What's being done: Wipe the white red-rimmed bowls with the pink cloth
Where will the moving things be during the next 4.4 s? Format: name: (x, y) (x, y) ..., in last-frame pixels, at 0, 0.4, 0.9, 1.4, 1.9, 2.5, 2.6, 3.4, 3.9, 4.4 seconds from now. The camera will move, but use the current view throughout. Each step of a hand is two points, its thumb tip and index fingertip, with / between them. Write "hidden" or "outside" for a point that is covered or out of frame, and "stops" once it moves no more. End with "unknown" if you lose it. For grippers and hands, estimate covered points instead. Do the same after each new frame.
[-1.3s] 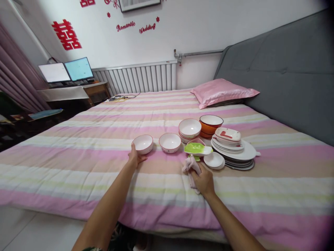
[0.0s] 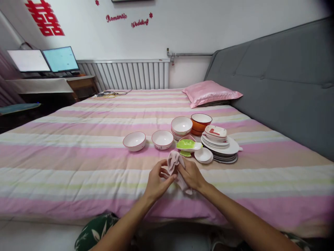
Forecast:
pink cloth: (177, 169) (177, 176) (183, 166) (181, 167) (186, 177) (191, 172) (190, 167) (182, 195) (180, 201) (175, 176)
left hand: (175, 174)/(171, 163) (171, 167)/(173, 176) (164, 159)/(165, 169) (157, 157)/(156, 155) (188, 193)/(189, 166) (161, 160)/(159, 154) (157, 142)/(154, 137) (161, 226)/(163, 231) (158, 227)/(158, 244) (154, 162)/(152, 159)
right hand: (177, 162)/(176, 166) (173, 167)/(172, 155) (196, 156)/(196, 154) (207, 148)/(206, 148) (190, 180)/(184, 168) (214, 131)/(215, 122) (212, 117)/(213, 108) (227, 215)/(221, 204) (221, 213)/(216, 207) (192, 156)/(189, 151)

